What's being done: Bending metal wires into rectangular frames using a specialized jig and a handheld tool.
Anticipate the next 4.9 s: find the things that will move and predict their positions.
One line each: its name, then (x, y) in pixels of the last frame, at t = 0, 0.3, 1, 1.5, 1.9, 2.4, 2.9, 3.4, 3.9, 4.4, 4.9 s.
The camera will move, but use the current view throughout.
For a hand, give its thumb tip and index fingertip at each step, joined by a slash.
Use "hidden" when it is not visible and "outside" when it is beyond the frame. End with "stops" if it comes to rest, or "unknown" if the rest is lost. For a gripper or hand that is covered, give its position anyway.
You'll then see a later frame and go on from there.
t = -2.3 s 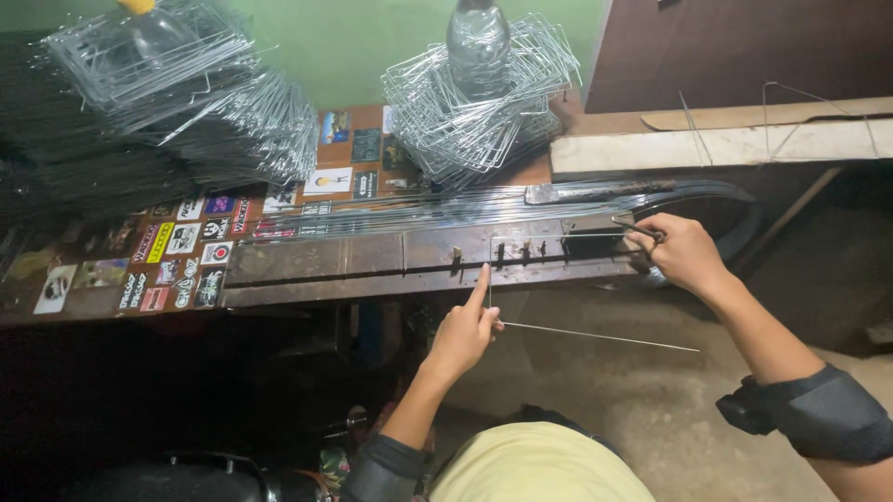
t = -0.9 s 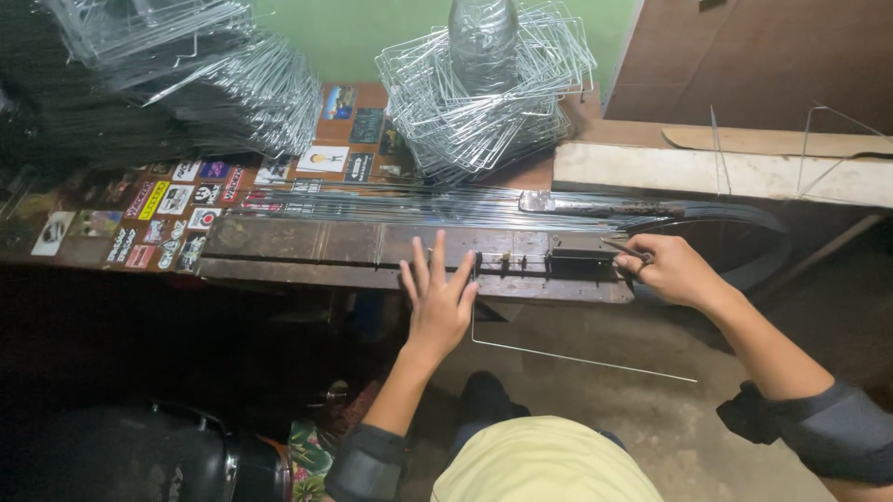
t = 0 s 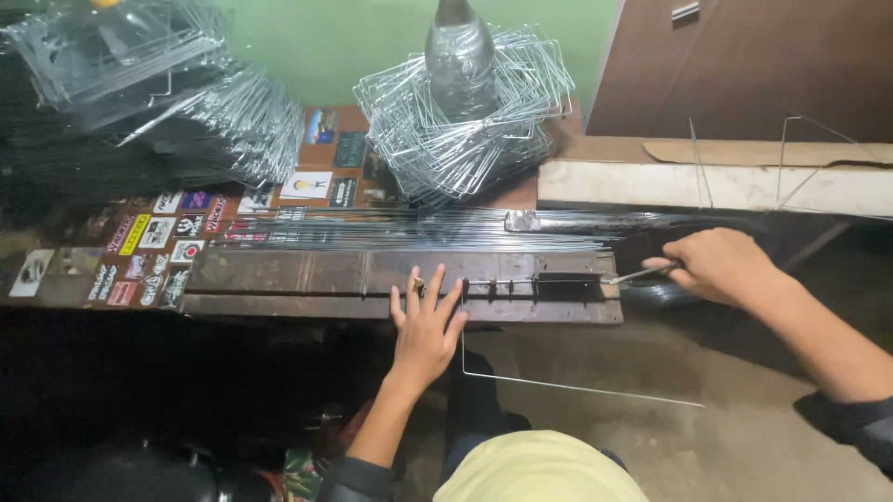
handheld metal bending rod tool: (667, 268) (662, 255) (632, 224) (621, 217) (614, 214) (628, 219) (649, 240) (647, 241) (648, 239) (654, 251) (661, 270)
right hand: (652, 269)/(677, 271) (661, 255)/(679, 256) (633, 218)/(647, 222) (627, 212)/(632, 214) (633, 214)/(633, 214) (658, 223)/(657, 222) (673, 244)/(671, 242) (672, 247)/(671, 245) (674, 247)/(671, 245) (680, 260)/(683, 259) (684, 289)/(689, 290)

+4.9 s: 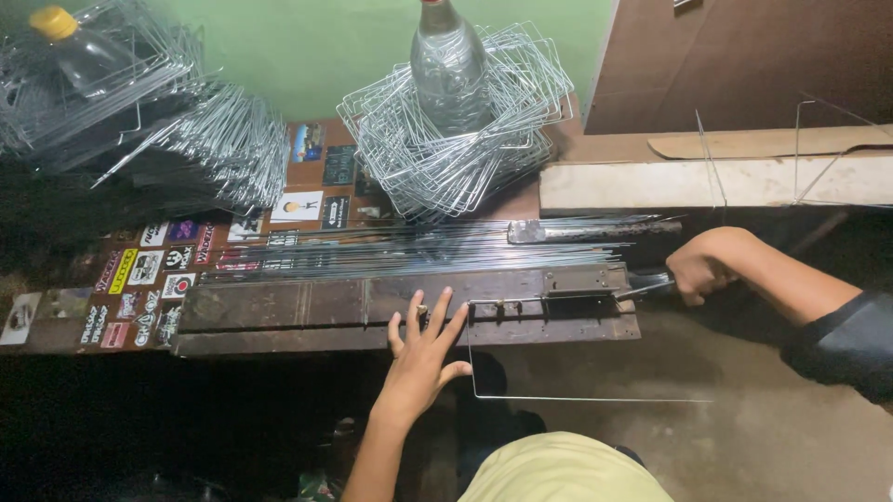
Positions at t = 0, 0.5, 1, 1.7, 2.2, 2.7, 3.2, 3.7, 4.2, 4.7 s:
bent metal wire: (470, 351) (470, 350) (474, 348) (471, 355) (473, 356) (474, 352) (467, 317) (459, 332) (473, 350) (469, 355)
handheld metal bending rod tool: (674, 282) (676, 295) (674, 309) (682, 302) (667, 400) (708, 381) (758, 333) (727, 318) (663, 313) (648, 295)
left hand: (470, 372)/(465, 307) (470, 373)/(465, 309) (473, 371)/(468, 307) (468, 376)/(467, 316) (460, 369)/(469, 328) (468, 352)/(473, 332) (467, 313)/(472, 308) (457, 326)/(464, 321) (473, 351)/(474, 337) (463, 357)/(460, 337)
right hand: (700, 302)/(705, 303) (717, 313)/(711, 310) (703, 340)/(697, 334) (687, 311)/(689, 305) (660, 426)/(647, 412) (704, 392)/(687, 389) (742, 305)/(733, 300) (697, 294)/(711, 293) (643, 300)/(655, 300) (637, 299)/(645, 294)

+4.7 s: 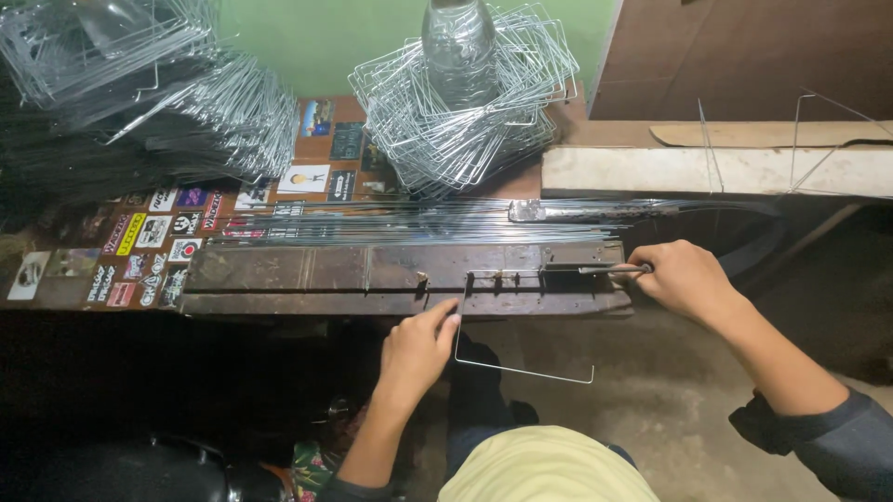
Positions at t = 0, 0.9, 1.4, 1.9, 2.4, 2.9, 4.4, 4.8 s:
handheld metal bending rod tool: (636, 268) (635, 268) (651, 266) (671, 248) (667, 245) (663, 233) (624, 212) (614, 207)
left hand: (455, 317)/(454, 299) (460, 344)/(462, 278) stops
right hand: (625, 270)/(633, 267) (627, 276)/(638, 265) (636, 275)/(642, 261) (679, 258)/(676, 244) (667, 261)/(666, 238) (665, 247)/(677, 235) (631, 237)/(639, 215) (624, 229)/(626, 204)

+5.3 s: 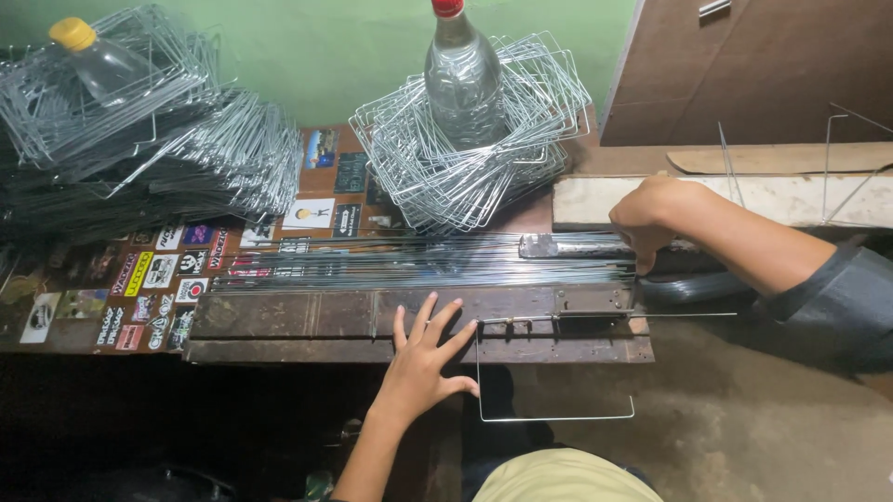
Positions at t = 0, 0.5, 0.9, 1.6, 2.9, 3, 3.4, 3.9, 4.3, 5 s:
handheld metal bending rod tool: (640, 250) (650, 256) (643, 252) (656, 258) (684, 290) (687, 293) (693, 304) (697, 311) (697, 319) (700, 335)
right hand: (650, 274)/(642, 247) (660, 276)/(660, 252) (652, 271)/(658, 248) (658, 277)/(677, 260) (677, 298)/(718, 291) (680, 301)/(722, 295) (683, 308)/(724, 313) (688, 316)/(729, 326) (686, 318)/(726, 336) (686, 333)/(727, 363)

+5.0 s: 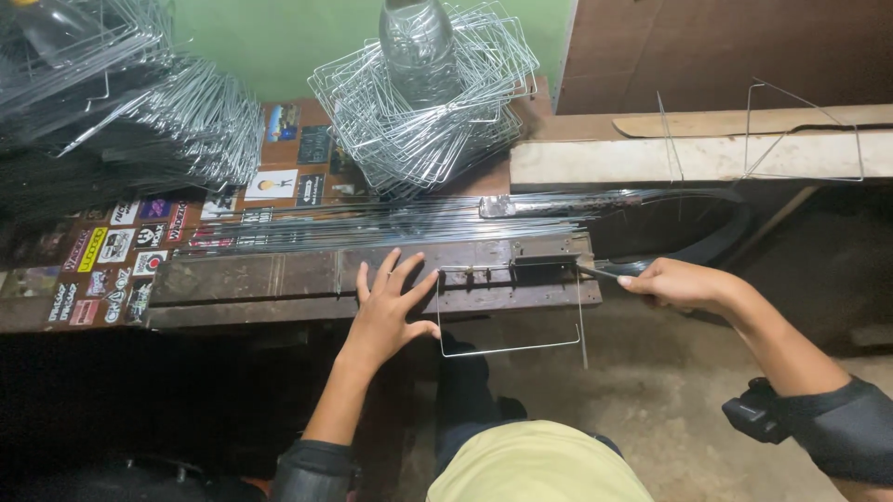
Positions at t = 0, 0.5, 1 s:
right hand: (622, 282)/(657, 306) (618, 283)/(653, 313) (629, 280)/(653, 279)

